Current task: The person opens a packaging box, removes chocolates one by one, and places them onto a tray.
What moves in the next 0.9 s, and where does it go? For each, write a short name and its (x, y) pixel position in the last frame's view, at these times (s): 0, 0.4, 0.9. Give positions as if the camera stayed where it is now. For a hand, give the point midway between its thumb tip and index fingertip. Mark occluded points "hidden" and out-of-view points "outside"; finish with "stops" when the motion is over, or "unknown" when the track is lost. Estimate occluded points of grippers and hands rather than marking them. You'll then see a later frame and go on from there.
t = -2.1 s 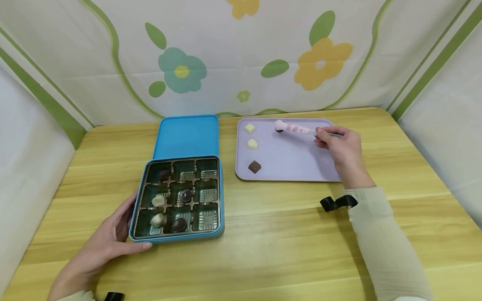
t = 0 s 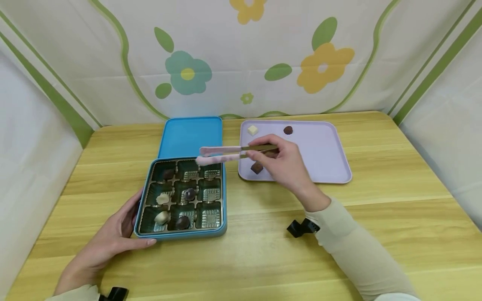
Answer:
pink-tipped metal tongs: (237, 153) (215, 175) (195, 182)
right hand: (249, 150) (221, 173) (197, 174)

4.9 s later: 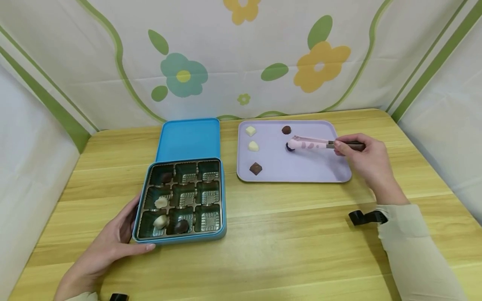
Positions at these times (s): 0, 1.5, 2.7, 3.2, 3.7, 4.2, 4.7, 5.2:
pink-tipped metal tongs: (325, 145) (217, 183) (197, 205) (226, 186) (268, 167) (318, 162) (331, 163) (333, 161)
dark oval chocolate: (182, 227) (182, 227) (177, 224) (195, 203) (234, 175) (283, 165) (293, 171) (294, 166)
right hand: (338, 141) (226, 179) (201, 199) (237, 179) (280, 161) (330, 158) (344, 158) (345, 157)

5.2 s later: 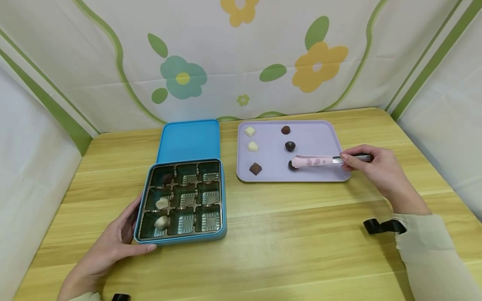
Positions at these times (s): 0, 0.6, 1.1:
pink-tipped metal tongs: (332, 161) (334, 157) (303, 155)
right hand: (343, 156) (346, 154) (314, 151)

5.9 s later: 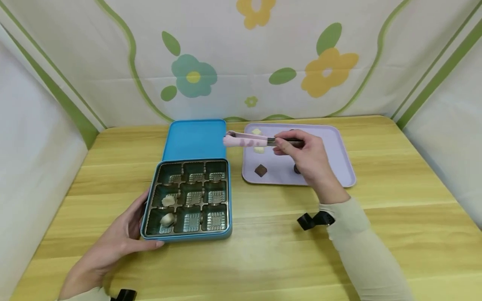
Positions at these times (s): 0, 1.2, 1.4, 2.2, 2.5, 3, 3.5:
pink-tipped metal tongs: (264, 141) (351, 145) (348, 145) (354, 144) (356, 144) (354, 145) (334, 135)
dark square chocolate: (230, 135) (323, 136) (320, 137) (323, 138) stops
right hand: (276, 138) (364, 145) (362, 145) (368, 144) (370, 144) (369, 145) (346, 135)

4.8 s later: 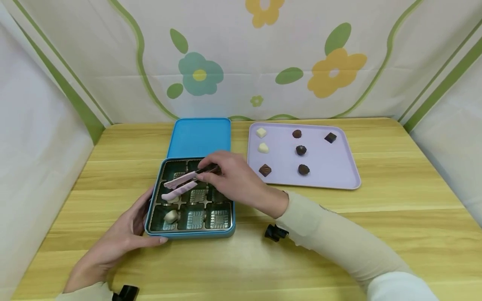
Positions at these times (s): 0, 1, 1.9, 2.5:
pink-tipped metal tongs: (192, 179) (182, 183) (187, 180) (200, 177)
white ridged chocolate: (172, 199) (172, 199) (168, 192) (170, 188)
right hand: (196, 174) (179, 177) (190, 174) (208, 173)

